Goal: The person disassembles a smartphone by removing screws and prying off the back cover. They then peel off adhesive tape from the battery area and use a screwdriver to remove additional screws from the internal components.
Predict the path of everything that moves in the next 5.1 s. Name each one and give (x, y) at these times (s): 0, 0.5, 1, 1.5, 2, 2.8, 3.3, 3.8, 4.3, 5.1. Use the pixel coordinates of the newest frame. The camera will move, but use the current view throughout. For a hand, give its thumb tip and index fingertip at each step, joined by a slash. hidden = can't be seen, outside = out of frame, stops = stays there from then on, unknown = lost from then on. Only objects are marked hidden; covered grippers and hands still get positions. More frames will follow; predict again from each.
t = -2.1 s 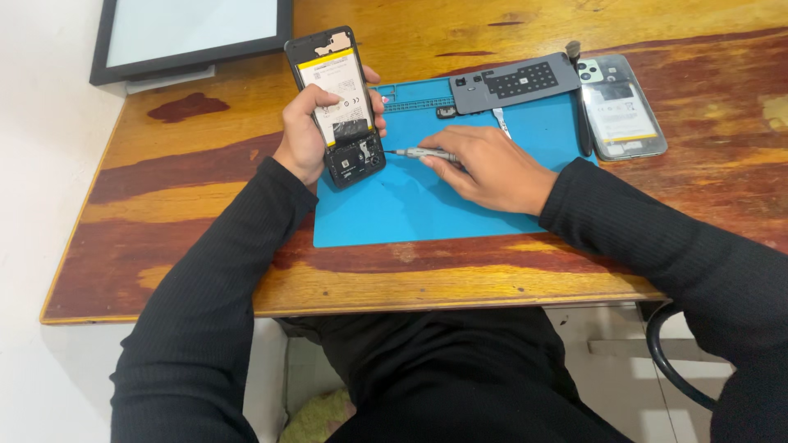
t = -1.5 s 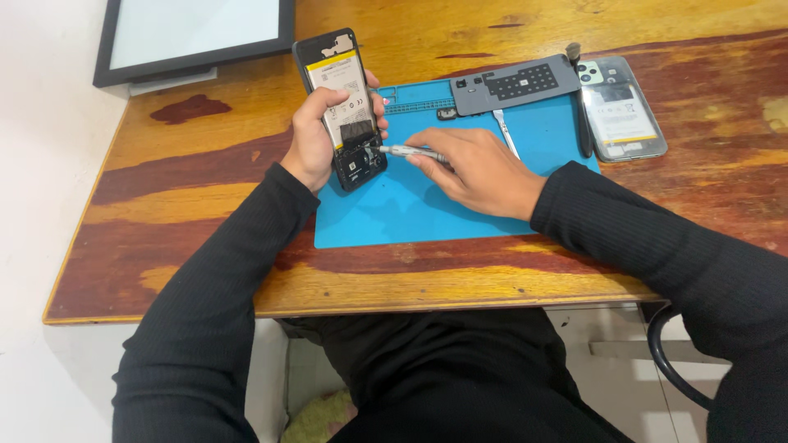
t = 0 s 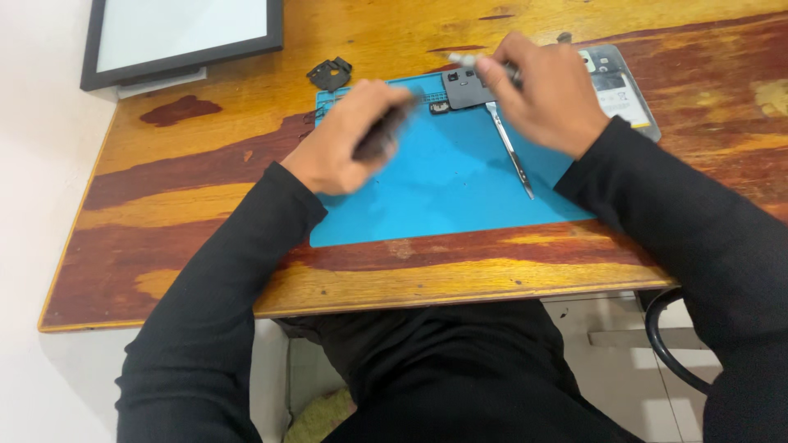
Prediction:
opened black smartphone with exposed battery: (383, 128) (328, 90) (294, 88) (327, 105) (335, 112) (340, 117) stops
silver precision screwdriver: (483, 64) (476, 63) (462, 110) (425, 146) (433, 148) (436, 156) (433, 155) (434, 155) (433, 160) (441, 148)
left hand: (388, 149)/(411, 106) (338, 97)/(365, 55) (277, 62)/(334, 49) (310, 77)/(360, 68) (331, 85)/(369, 82) (337, 87)/(375, 88) (335, 86)/(374, 88) (336, 84)/(374, 87) (339, 85)/(376, 89) (333, 91)/(383, 67)
right hand: (478, 65)/(498, 71) (478, 64)/(496, 66) (456, 120)/(470, 102) (421, 162)/(433, 143) (430, 154)/(448, 147) (428, 165)/(447, 152) (429, 165)/(446, 152) (428, 165)/(444, 151) (421, 173)/(435, 154) (436, 160)/(448, 144)

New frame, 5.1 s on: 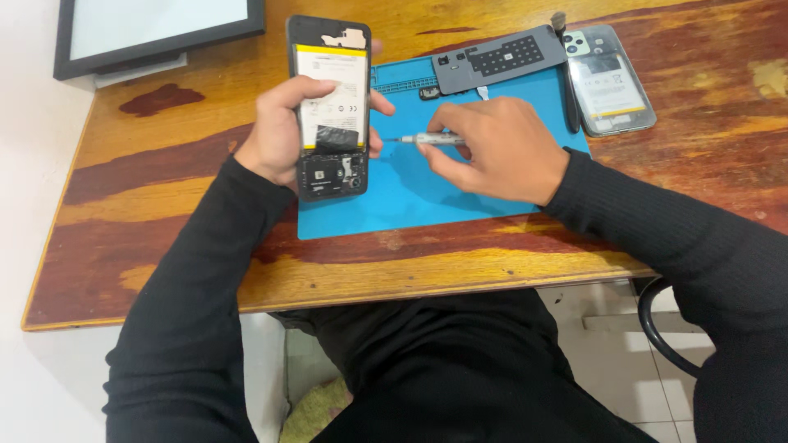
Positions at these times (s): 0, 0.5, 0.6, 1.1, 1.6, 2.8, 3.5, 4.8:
opened black smartphone with exposed battery: (330, 108) (327, 114) (323, 108) (328, 103) (401, 199) (303, 91) (276, 89) (286, 104)
silver precision screwdriver: (433, 139) (440, 126) (438, 121) (433, 181) (483, 63) (438, 126) (536, 78) hidden
small black phone component: (430, 92) (430, 92) (430, 92) (430, 92) (430, 92) (430, 92) (430, 92) (404, 98)
left hand: (321, 80)/(373, 55) (315, 94)/(373, 56) (313, 90)/(364, 50) (331, 92)/(359, 38) (376, 214)/(446, 162) (282, 84)/(318, 20) (263, 66)/(303, 55) (280, 81)/(312, 80)
right hand: (429, 152)/(440, 135) (433, 138)/(445, 121) (434, 134)/(450, 117) (438, 188)/(434, 170) (459, 75)/(470, 92) (436, 143)/(446, 116) (537, 92)/(570, 73) (413, 110)/(410, 93)

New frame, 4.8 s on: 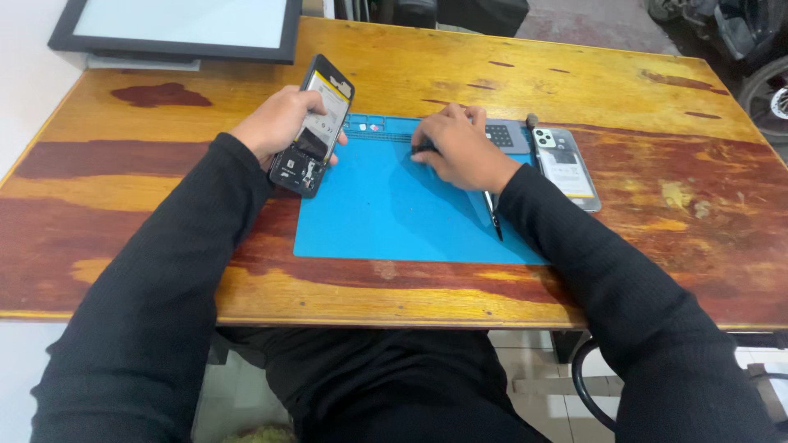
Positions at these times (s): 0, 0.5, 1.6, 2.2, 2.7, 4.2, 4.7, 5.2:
small black phone component: (422, 146) (435, 119) (368, 155) (384, 199) (417, 198) (479, 147) (479, 193) (482, 184)
right hand: (419, 159)/(419, 145) (449, 81)/(406, 125) (365, 165)/(360, 153) (397, 208)/(378, 197) (426, 207)/(410, 198) (495, 150)/(486, 141) (480, 181)/(469, 169) (496, 172)/(476, 166)

